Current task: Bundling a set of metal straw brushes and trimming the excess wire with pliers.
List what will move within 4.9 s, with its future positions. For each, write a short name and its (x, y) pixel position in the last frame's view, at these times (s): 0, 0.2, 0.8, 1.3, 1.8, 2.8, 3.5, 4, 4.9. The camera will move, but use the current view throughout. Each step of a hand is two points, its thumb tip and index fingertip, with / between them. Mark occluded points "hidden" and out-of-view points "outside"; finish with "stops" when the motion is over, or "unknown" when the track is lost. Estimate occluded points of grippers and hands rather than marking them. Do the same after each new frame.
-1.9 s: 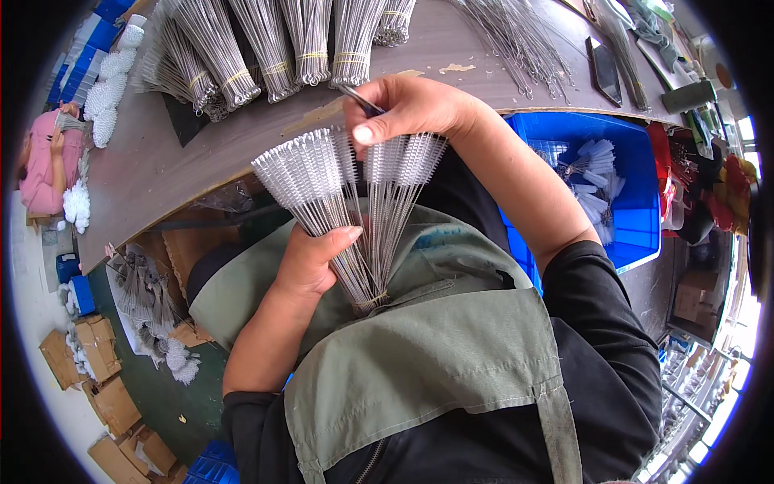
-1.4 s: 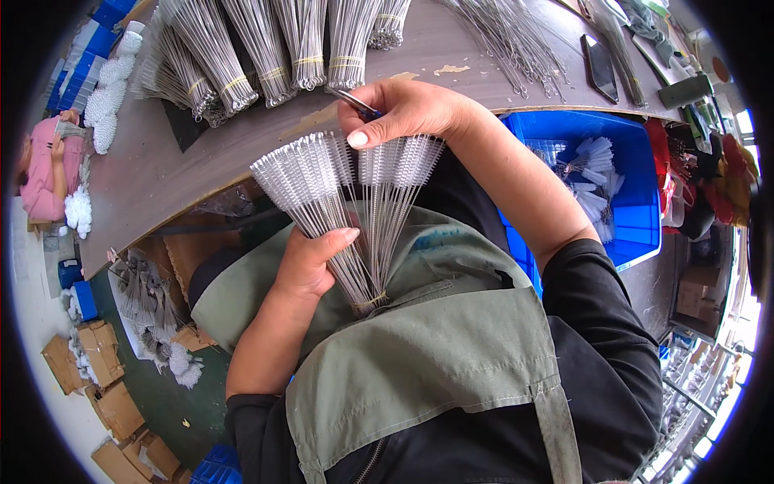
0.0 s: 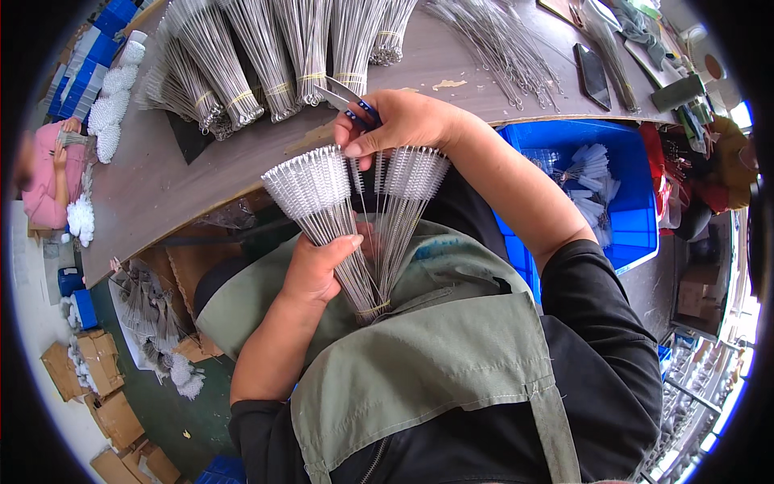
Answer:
small blue-handled snips: (352, 105) (354, 112) (352, 117) (349, 113) (340, 125) (345, 117) (357, 120) (368, 122) (354, 111)

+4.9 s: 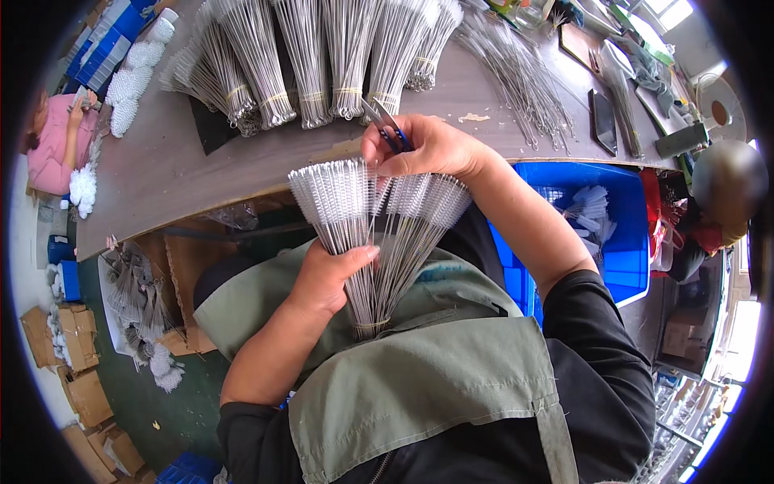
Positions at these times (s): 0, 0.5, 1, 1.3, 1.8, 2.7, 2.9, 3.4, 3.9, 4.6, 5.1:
fanned bundle of metal straw brushes: (373, 235) (374, 238) (377, 235) (378, 236) (376, 228) (377, 230) (375, 229) (375, 230) (380, 229) (387, 202) (385, 200)
small blue-handled snips: (388, 127) (395, 137) (394, 136) (398, 140) (372, 85) (387, 124) (385, 123) (377, 131) (398, 138) (382, 111) (379, 114)
left hand: (368, 250)/(367, 236) (366, 250)/(368, 234) (368, 248)/(367, 233) (368, 248)/(370, 230) (370, 245)/(374, 228) (364, 240)/(365, 223) (360, 238)/(362, 224) (355, 236)/(360, 223) (357, 237)/(357, 220) (367, 205)/(368, 216) (367, 208)/(364, 215)
right hand: (382, 173)/(365, 158) (397, 182)/(374, 161) (394, 173)/(387, 166) (388, 180)/(395, 172) (357, 104)/(356, 122) (377, 174)/(377, 160) (374, 173)/(377, 162) (377, 177)/(376, 161) (376, 178)/(379, 170) (365, 156)/(384, 147) (366, 156)/(379, 147)

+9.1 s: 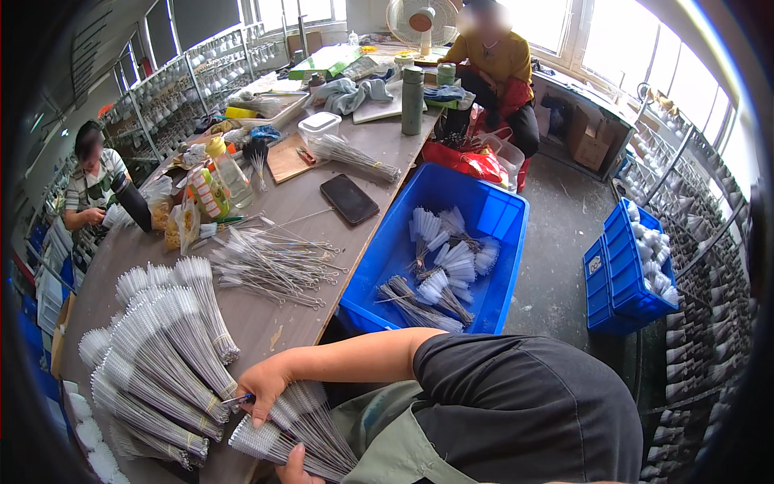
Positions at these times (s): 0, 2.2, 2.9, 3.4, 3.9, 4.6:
left hand: (293, 445)/(302, 450) (291, 453)/(296, 450) (292, 453)/(298, 448) (302, 464)/(298, 448) (295, 454)/(296, 442) (303, 468)/(297, 450)

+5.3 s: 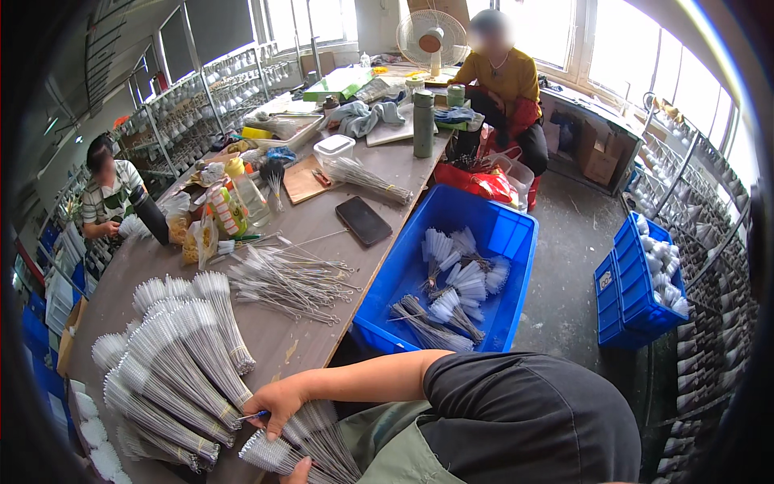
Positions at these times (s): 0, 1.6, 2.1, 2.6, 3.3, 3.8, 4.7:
left hand: (300, 460)/(306, 459) outside unknown

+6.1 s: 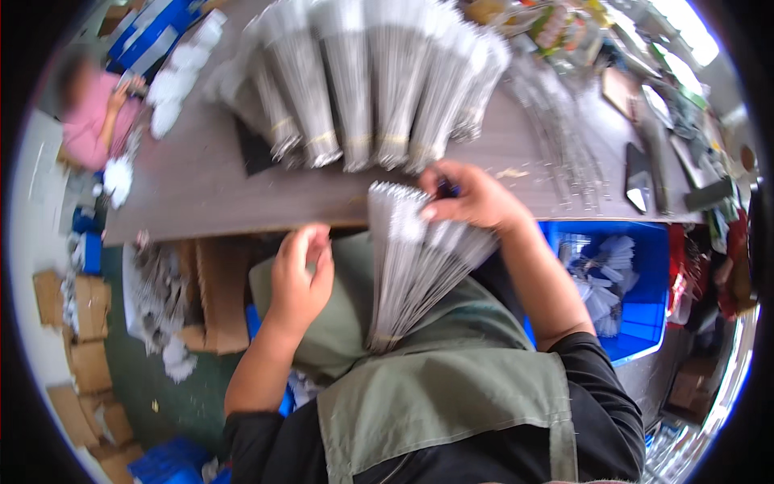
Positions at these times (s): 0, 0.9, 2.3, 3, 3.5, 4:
small blue-handled snips: (444, 185) (416, 179) (423, 183) (420, 181) (419, 180) (427, 179)
left hand: (325, 252)/(322, 234) (355, 263)/(347, 258) (391, 260)/(391, 264) (391, 256)/(390, 260) (403, 271)/(408, 241) (404, 266)/(405, 246)
right hand: (425, 218)/(433, 197) (398, 221)/(407, 195) (404, 226)/(412, 198) (400, 222)/(408, 197) (399, 222)/(408, 196) (405, 220)/(416, 193)

